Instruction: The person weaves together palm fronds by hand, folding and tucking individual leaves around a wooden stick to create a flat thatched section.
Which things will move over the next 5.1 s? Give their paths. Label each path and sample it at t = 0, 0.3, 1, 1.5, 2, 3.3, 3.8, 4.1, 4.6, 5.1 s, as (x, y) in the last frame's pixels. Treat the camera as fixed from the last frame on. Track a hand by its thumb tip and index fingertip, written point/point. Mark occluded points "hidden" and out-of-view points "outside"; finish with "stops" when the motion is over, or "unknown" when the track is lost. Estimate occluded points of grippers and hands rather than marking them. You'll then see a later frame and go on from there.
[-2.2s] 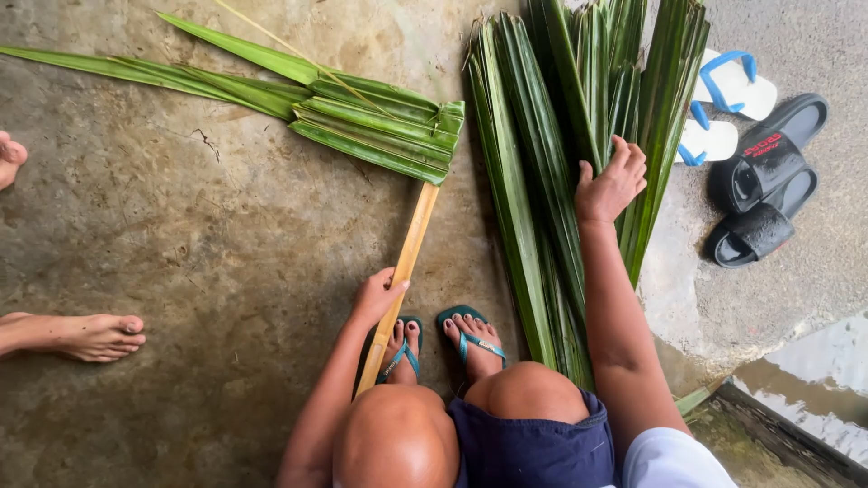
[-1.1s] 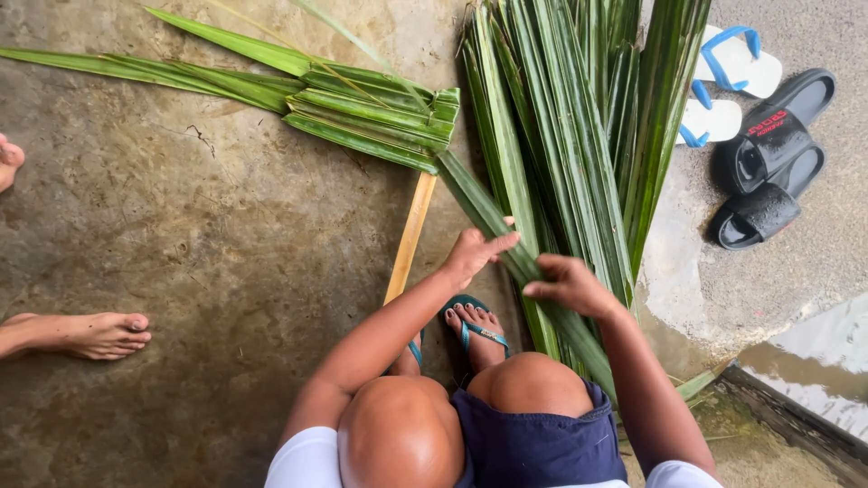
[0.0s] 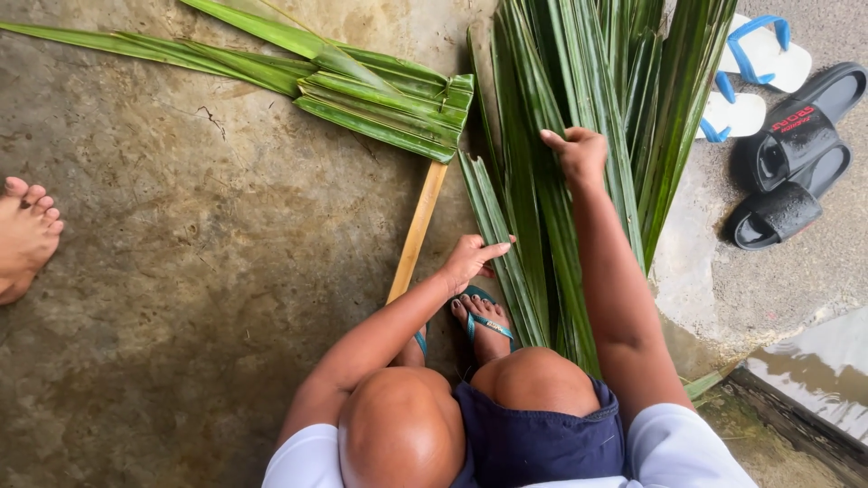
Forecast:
long green palm leaf: (502, 251) (507, 246) (550, 196) (568, 200) (558, 206) (555, 223) (551, 234) (539, 301) (439, 178) (436, 177)
long green palm leaf: (545, 108) (608, 129) (634, 261) (615, 274) (724, 212) (582, 224) (574, 239) (549, 282) (445, 162) (439, 160)
left hand: (512, 244)/(505, 248) (518, 224)/(502, 235) (552, 142)/(549, 147) (575, 153)/(557, 170) (549, 133)/(542, 166) (552, 188)/(534, 194) (553, 201)/(520, 210) (528, 277)/(515, 270) (367, 142)/(354, 147) (365, 135)/(338, 156)
right hand: (542, 135)/(556, 136) (612, 141)/(615, 145) (644, 273)/(642, 273) (615, 306)/(636, 281) (721, 255)/(719, 251) (571, 215)/(578, 221) (570, 233)/(575, 234) (569, 315)/(575, 314) (463, 184)/(482, 180) (440, 172)/(451, 148)

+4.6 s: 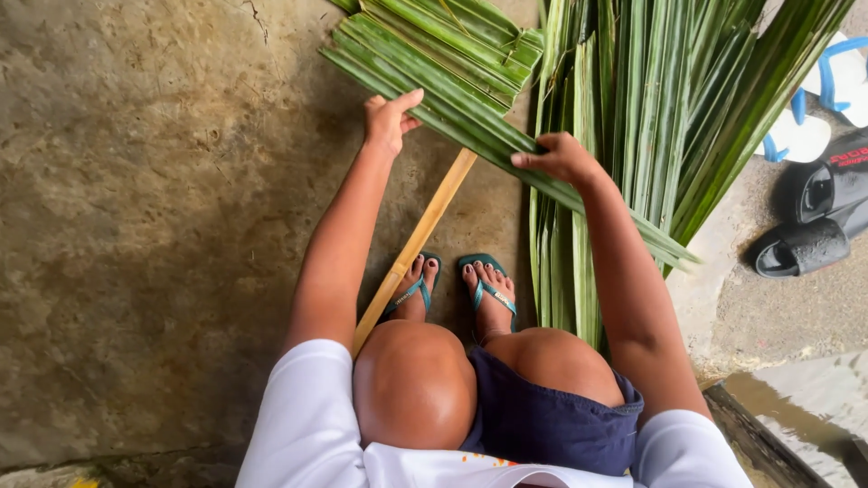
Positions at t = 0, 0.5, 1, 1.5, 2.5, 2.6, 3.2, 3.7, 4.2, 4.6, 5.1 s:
palm thatch panel on a wooden stick: (461, 43) (461, 43) (461, 43) (474, 51) (483, 44) (485, 47) (484, 50) (485, 47) (491, 48) (484, 36) (483, 37)
long green palm leaf: (488, 149) (485, 147) (491, 153) (503, 160) (508, 162) (506, 164) (505, 158) (502, 155) (432, 115) (420, 103) (407, 104)
long green palm leaf: (499, 133) (492, 129) (498, 135) (508, 140) (518, 143) (516, 145) (516, 141) (513, 139) (443, 95) (435, 83) (422, 82)
left hand: (420, 92)/(404, 95) (420, 85)/(387, 101) (465, 113)/(445, 124) (483, 138)/(469, 130) (482, 136)/(464, 139) (487, 137)/(467, 140) (483, 136)/(466, 139) (487, 137)/(472, 137) (495, 128)/(479, 135) (476, 110)/(485, 151) (482, 122)/(465, 123)
right hand: (515, 161)/(533, 161) (491, 142)/(506, 119) (503, 149)/(512, 140) (517, 158)/(526, 148) (523, 159)/(531, 153) (522, 161)/(529, 154) (537, 156)/(537, 138) (502, 169)/(527, 151) (489, 128)/(495, 130) (482, 120)/(485, 119) (488, 127)/(492, 126)

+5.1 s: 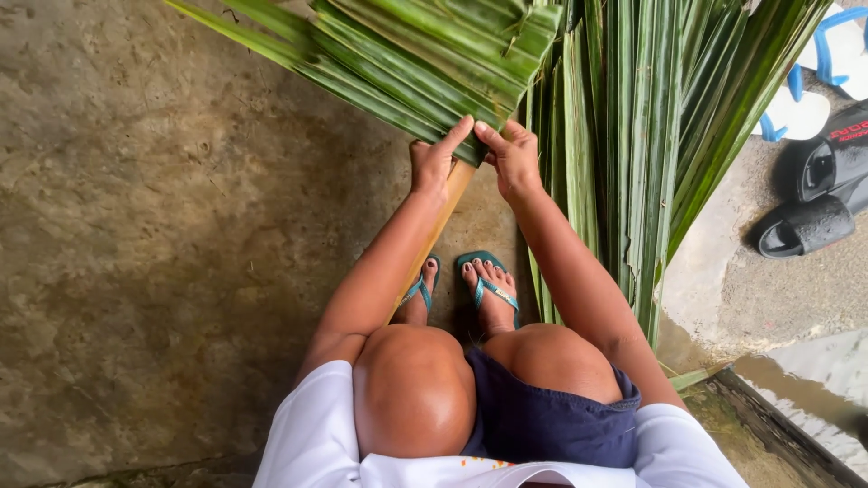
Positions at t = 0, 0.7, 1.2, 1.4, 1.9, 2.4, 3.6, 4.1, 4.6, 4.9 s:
palm thatch panel on a wooden stick: (468, 38) (462, 65) (457, 79) (454, 81) (454, 89) (450, 88) (450, 89) (463, 82) (460, 78) (458, 77)
long green palm leaf: (396, 108) (393, 130) (392, 138) (389, 138) (399, 149) (392, 152) (389, 147) (402, 130) (394, 130) (394, 128)
long green palm leaf: (410, 85) (406, 109) (405, 116) (400, 114) (410, 125) (402, 130) (401, 128) (413, 111) (409, 110) (406, 107)
thin yellow-green stitching strip: (278, 20) (278, 20) (282, 152) (291, 164) (294, 124) (280, 165) (509, 68) (503, 60) (496, 51) (327, 99)
left hand: (472, 123)/(456, 123) (476, 140)/(456, 142) (466, 151)/(453, 161) (468, 154)/(455, 160) (462, 167)/(448, 166) (453, 167)/(440, 177) (462, 157)/(446, 178) (469, 141)/(456, 162) (460, 143)/(446, 164) (461, 137)/(446, 159)
right hand: (479, 126)/(483, 124) (499, 110)/(497, 127) (497, 143)/(497, 146) (495, 147)/(493, 153) (485, 164)/(489, 169) (452, 181)/(445, 163) (474, 186)/(468, 193) (493, 171)/(483, 178) (505, 140)/(499, 149) (459, 194)/(455, 200)

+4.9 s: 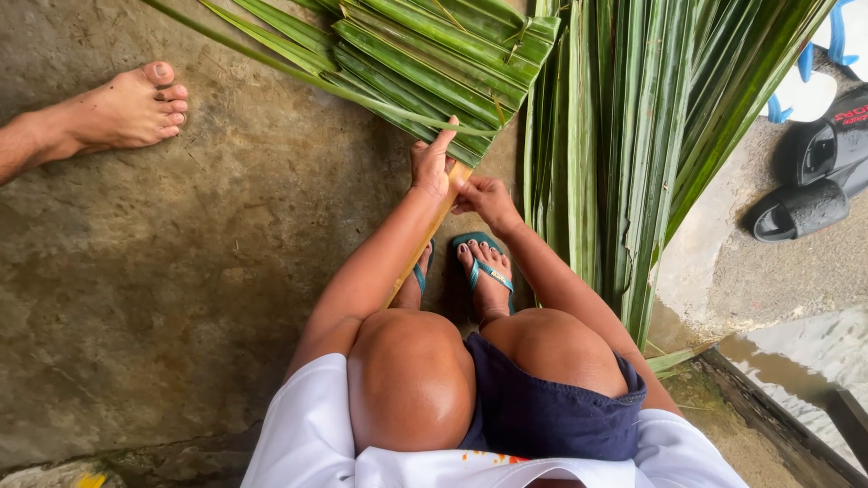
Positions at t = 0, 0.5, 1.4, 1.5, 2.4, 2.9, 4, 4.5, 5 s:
palm thatch panel on a wooden stick: (456, 54) (468, 38) (487, 18) (481, 17) (485, 13) (476, 32) (475, 45) (471, 43) (482, 41)
long green palm leaf: (387, 108) (393, 90) (404, 75) (402, 80) (406, 81) (399, 81) (403, 88) (401, 80) (406, 75)
long green palm leaf: (400, 85) (408, 70) (419, 52) (417, 55) (422, 56) (413, 58) (418, 67) (415, 62) (421, 57)
thin yellow-green stitching strip: (319, 81) (536, 25) hidden hidden (471, 12) hidden (377, 53) (517, 22) (434, 36)
left hand: (458, 120)/(442, 143) (468, 108)/(454, 134) (485, 97)/(472, 112) (485, 100)/(468, 121) (499, 98)/(471, 129) (482, 116)/(469, 120) (476, 127)/(460, 136) (494, 106)/(476, 124) (488, 111)/(476, 110)
right hand: (455, 180)/(451, 187) (480, 154)/(465, 166) (494, 136)/(480, 143) (495, 142)/(479, 153) (518, 125)/(500, 142) (531, 98)/(526, 103) (515, 116)/(519, 127) (509, 113)/(519, 125) (511, 102)/(516, 113)

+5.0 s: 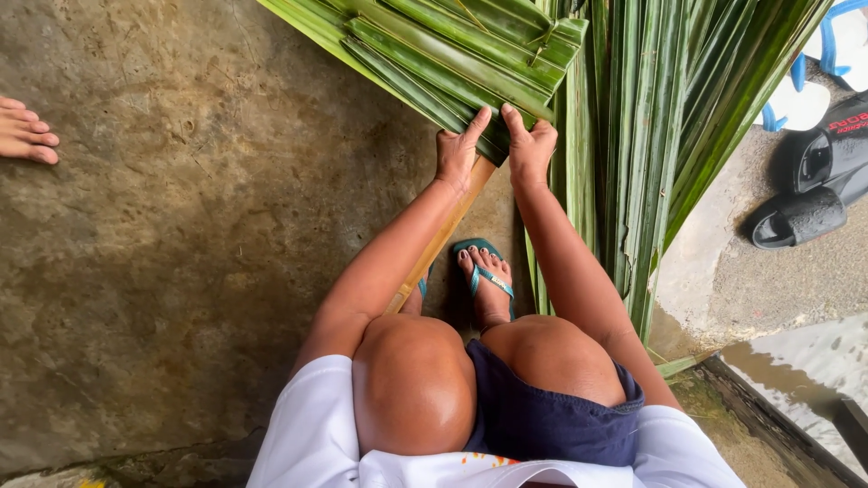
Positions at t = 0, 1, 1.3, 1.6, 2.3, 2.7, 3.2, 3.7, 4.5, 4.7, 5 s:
palm thatch panel on a wooden stick: (481, 52) (467, 52) (458, 54) (437, 50) (465, 63) (462, 55) (461, 52) (444, 52) (460, 44) stops
long green palm leaf: (407, 85) (387, 86) (375, 94) (373, 95) (393, 103) (388, 100) (386, 93) (383, 93) (392, 89) stops
long green palm leaf: (422, 68) (399, 65) (388, 71) (385, 73) (405, 83) (402, 78) (399, 72) (396, 72) (405, 70) stops
thin yellow-green stitching strip: (434, 47) (422, 55) (596, 34) (554, 55) (421, 92) (529, 33) (518, 36) (505, 41) (438, 264) (403, 386) (387, 476)
left hand: (488, 120)/(477, 119) (472, 113)/(456, 108) (454, 118)/(438, 115) (462, 115)/(445, 113) (479, 132)/(462, 128) (477, 122)/(465, 128) (486, 117)/(472, 122) (481, 116)/(480, 117) (480, 113)/(467, 127) (487, 113)/(472, 130) (489, 114)/(475, 129)
right hand: (511, 111)/(515, 121) (425, 119)/(426, 90) (437, 107)/(434, 88) (440, 94)/(442, 86) (521, 139)/(524, 135) (497, 129)/(496, 137) (492, 126)/(499, 141) (453, 21)/(454, 30) (497, 113)/(504, 117) stops

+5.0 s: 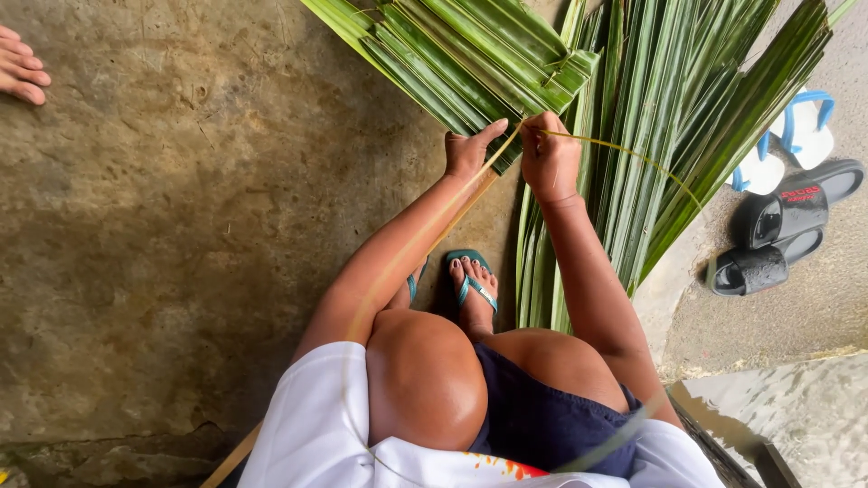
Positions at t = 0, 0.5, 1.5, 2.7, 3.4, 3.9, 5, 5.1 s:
palm thatch panel on a wooden stick: (491, 57) (488, 56) (504, 38) (524, 50) (526, 51) (528, 49) stops
long green palm leaf: (420, 84) (420, 82) (415, 61) (429, 61) (428, 60) (429, 58) (436, 59) (439, 58)
long green palm leaf: (437, 68) (435, 66) (433, 46) (449, 49) (448, 48) (449, 46) (456, 47) (456, 45)
thin yellow-green stitching strip: (373, 454) (256, 384) (302, 336) (192, 261) (315, 215) (329, 208) (308, 325) (297, 313)
left hand: (506, 125)/(488, 138) (509, 121)/(488, 132) (519, 91)/(498, 118) (522, 105)/(514, 105) (525, 109)/(520, 97) (523, 106)/(487, 112) (530, 94)/(491, 117) (532, 96)/(491, 118)
right hand: (523, 124)/(526, 129) (520, 123)/(520, 131) (554, 115)/(557, 111) (532, 130)/(542, 137) (526, 126)/(538, 139) (523, 125)/(537, 142) (523, 118)/(524, 111) (524, 116)/(525, 116)

